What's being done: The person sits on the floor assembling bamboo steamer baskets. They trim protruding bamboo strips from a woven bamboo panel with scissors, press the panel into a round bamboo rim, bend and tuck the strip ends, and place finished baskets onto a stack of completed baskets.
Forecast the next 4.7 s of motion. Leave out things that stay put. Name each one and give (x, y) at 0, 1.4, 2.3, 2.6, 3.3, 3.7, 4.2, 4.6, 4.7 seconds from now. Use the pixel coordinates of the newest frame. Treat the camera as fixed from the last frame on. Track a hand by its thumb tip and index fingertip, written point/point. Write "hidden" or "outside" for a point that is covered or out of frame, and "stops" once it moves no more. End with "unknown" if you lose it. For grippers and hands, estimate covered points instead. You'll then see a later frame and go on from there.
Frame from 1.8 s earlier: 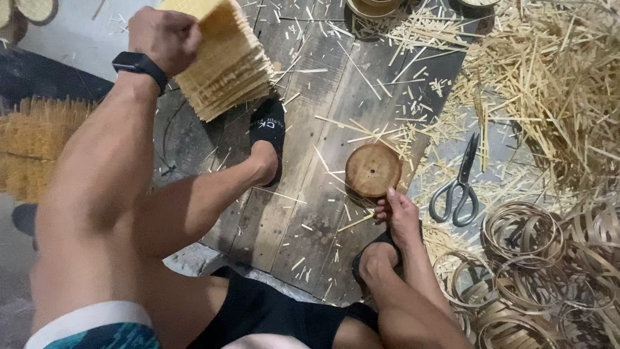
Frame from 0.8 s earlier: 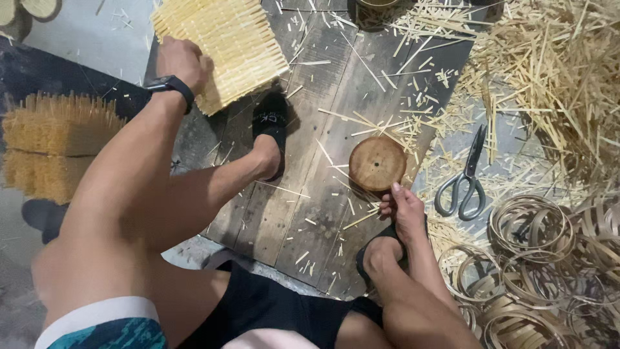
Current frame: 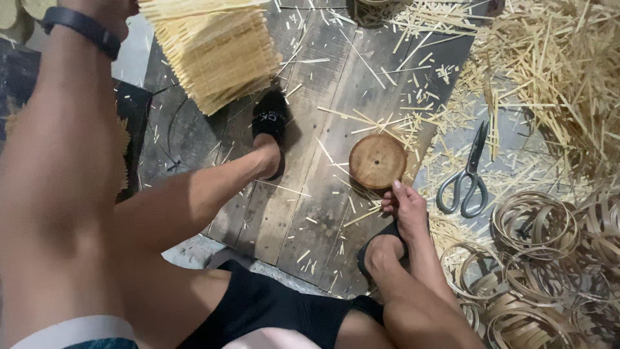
woven bamboo panel: (201, 10) (338, 65) (391, 174) stops
thin bamboo rim ring: hidden hidden hidden hidden hidden (541, 230) (553, 218) (461, 197) (463, 203)
left hand: outside/(126, 0) (275, 36)/(262, 19) (349, 169)/(344, 156) (343, 173)/(335, 156) (365, 153)/(359, 137) (359, 155)/(355, 143) (365, 157)/(363, 145) (434, 147)/(439, 153) (437, 158)/(448, 157)
right hand: (397, 183)/(390, 189) (427, 180)/(412, 178) (398, 189)/(403, 185) (475, 216)/(491, 214) (565, 248)/(586, 250) (561, 233)/(564, 236) (519, 218)/(520, 220) (506, 214)/(515, 197) (496, 211)/(523, 183)

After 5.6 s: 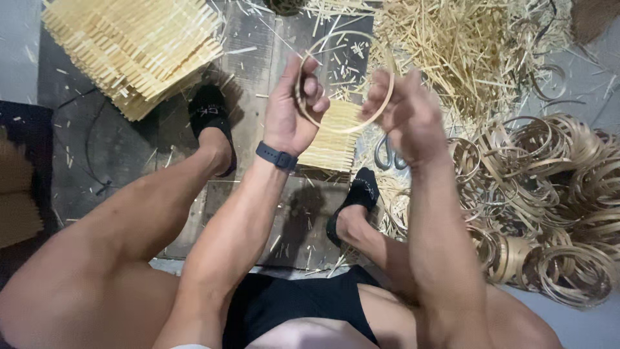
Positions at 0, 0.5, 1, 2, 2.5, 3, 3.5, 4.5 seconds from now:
woven bamboo panel: (326, 136) (326, 136) (326, 136) (326, 136) (326, 136) (335, 138) (335, 141) (350, 128)
thin bamboo rim ring: (346, 81) (329, 132) (323, 148) (318, 146) (319, 148) (322, 150) (323, 155) (336, 130)
left hand: (287, 55)/(311, 64) (320, 83)/(312, 97) (297, 127)/(296, 121) (295, 136)/(291, 131) (294, 138)/(290, 133) (324, 127)/(325, 120) (325, 129)/(325, 125) (330, 133)/(328, 122)
right hand: (416, 68)/(380, 81) (367, 98)/(366, 125) (348, 138)/(352, 135) (344, 145)/(348, 141) (342, 149)/(346, 145) (311, 170)/(309, 185) (308, 177)/(307, 187) (447, 138)/(457, 140)

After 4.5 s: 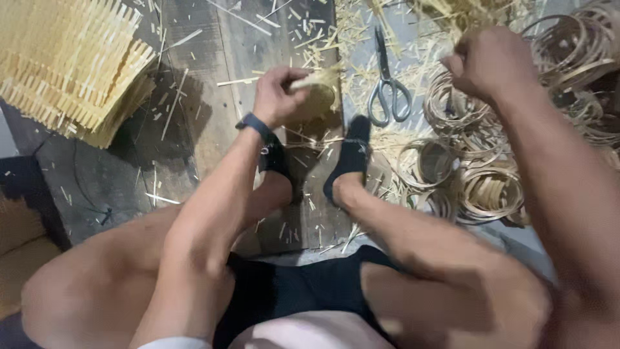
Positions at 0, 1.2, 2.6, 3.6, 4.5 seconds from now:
round wooden mold with block handle: (314, 103) (303, 109) stops
woven bamboo panel: (316, 85) (308, 95) (302, 99) (301, 101) hidden
thin bamboo rim ring: (314, 88) (303, 109) stops
large metal scissors: (387, 82) (353, 105) (359, 104) (340, 99) (354, 101)
left hand: (308, 94)/(304, 81) (315, 126)/(297, 93) (315, 137)/(310, 105) (305, 129)/(307, 92) (303, 141)/(319, 123)
right hand: (448, 62)/(461, 61) (357, 127)/(371, 110) (368, 117)/(373, 106) (362, 116)/(371, 106) (368, 119)/(376, 111)

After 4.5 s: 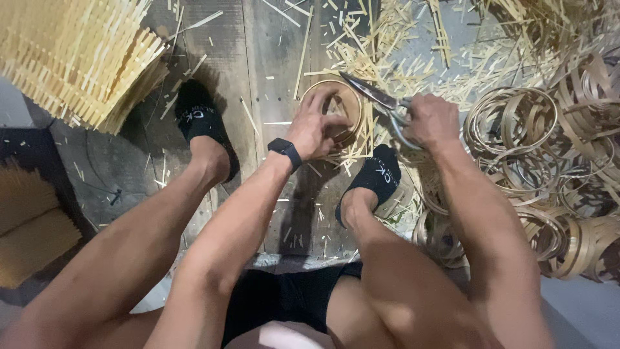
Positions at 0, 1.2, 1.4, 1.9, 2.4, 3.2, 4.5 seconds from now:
round wooden mold with block handle: (330, 111) (333, 116) (333, 115) (343, 114) (362, 116) (334, 101) (326, 120)
woven bamboo panel: hidden hidden hidden (335, 106) (310, 102) hidden hidden
thin bamboo rim ring: (330, 111) (333, 116) (333, 115) (335, 109) (307, 101) hidden hidden
large metal scissors: (391, 108) (431, 89) stops
woven bamboo panel: hidden hidden hidden hidden (69, 21) (69, 21) (315, 46)
left hand: (327, 142)/(348, 125) (316, 125)/(321, 128) (315, 123)/(317, 126) (337, 95)/(335, 85) (295, 67)/(296, 80) (316, 93)/(308, 77) (294, 106)/(307, 87)
right hand: (404, 123)/(414, 115) (356, 130)/(356, 139) (353, 128)/(353, 138) (344, 121)/(344, 118) (384, 120)/(369, 106) (355, 103)/(347, 106) (387, 90)/(365, 92)

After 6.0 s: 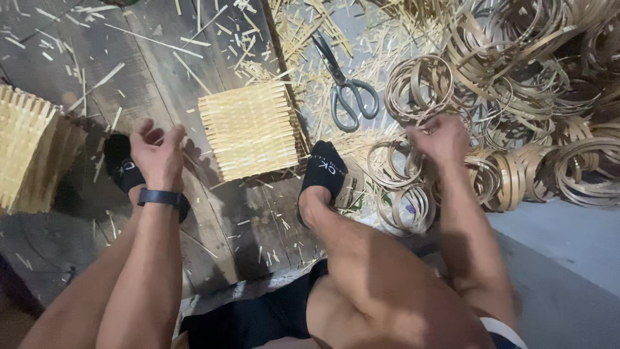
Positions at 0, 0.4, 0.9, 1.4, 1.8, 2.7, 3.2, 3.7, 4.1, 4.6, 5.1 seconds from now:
woven bamboo panel: (249, 130) (249, 130) (249, 130) (249, 130) (249, 130) (249, 130) (249, 130) (249, 130) (249, 130) (253, 113) (256, 112)
thin bamboo rim ring: hidden (415, 82) (262, 102) (225, 93) (225, 102) (257, 115) (252, 117) (260, 119) (261, 117) (266, 122) (264, 123)
left hand: (180, 129)/(150, 121) (256, 102)/(245, 85) (202, 58)/(228, 79) (158, 53)/(164, 77) (161, 63)/(164, 91) (225, 115)/(221, 104) (218, 120)/(214, 113) (229, 122)/(221, 115) (228, 120)/(222, 114) (257, 91)/(255, 86) (254, 84)/(251, 88)
right hand: (414, 130)/(428, 130) (402, 124)/(409, 124) (291, 30)/(294, 74) (266, 40)/(251, 78) (266, 70)/(260, 103) (281, 103)/(285, 96) (281, 103)/(284, 96) (288, 104)/(291, 99) (290, 102)/(292, 98) (268, 148)/(271, 163) (289, 114)/(297, 117)

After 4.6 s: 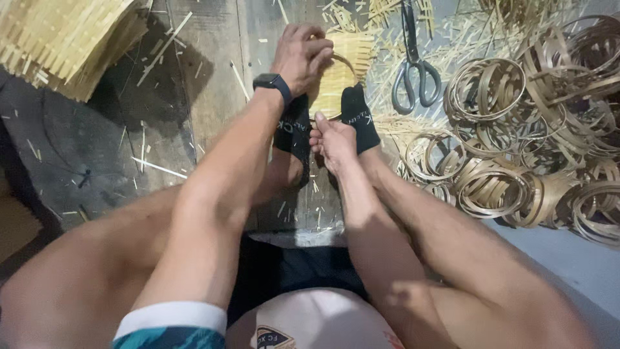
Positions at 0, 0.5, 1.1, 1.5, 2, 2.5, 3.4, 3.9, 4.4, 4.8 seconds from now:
round wooden mold with block handle: hidden hidden hidden hidden (332, 68) (309, 76) (321, 80) (321, 83) (327, 82) (328, 86)
large metal scissors: (413, 63) (413, 63) (413, 63) (413, 63) (413, 63) (402, 60) (368, 96) (374, 90) stops
woven bamboo panel: (334, 73) (336, 74) (326, 76) (315, 83) (341, 48) (322, 67) (332, 70) (331, 73) (337, 73) (335, 78)
thin bamboo rim ring: (325, 86) (323, 87) (323, 86) (314, 90) (334, 47) (309, 74) (321, 78) (321, 82) (327, 81) (328, 85)
left hand: (333, 51)/(331, 46) (328, 43)/(320, 46) (328, 37)/(309, 32) (293, 59)/(288, 73) (325, 48)/(317, 39) (314, 103)/(300, 70) (335, 105)/(311, 65) (322, 107)/(311, 54) (328, 107)/(329, 66) (327, 110)/(338, 71)
right hand: (315, 114)/(312, 130) (353, 85)/(357, 91) (346, 32)/(349, 31) (301, 48)/(318, 60) (514, 47)/(538, 31) (391, 96)/(413, 78) (371, 111)/(385, 101) (387, 104)/(393, 99) (389, 105)/(394, 99) (381, 103)/(400, 86)

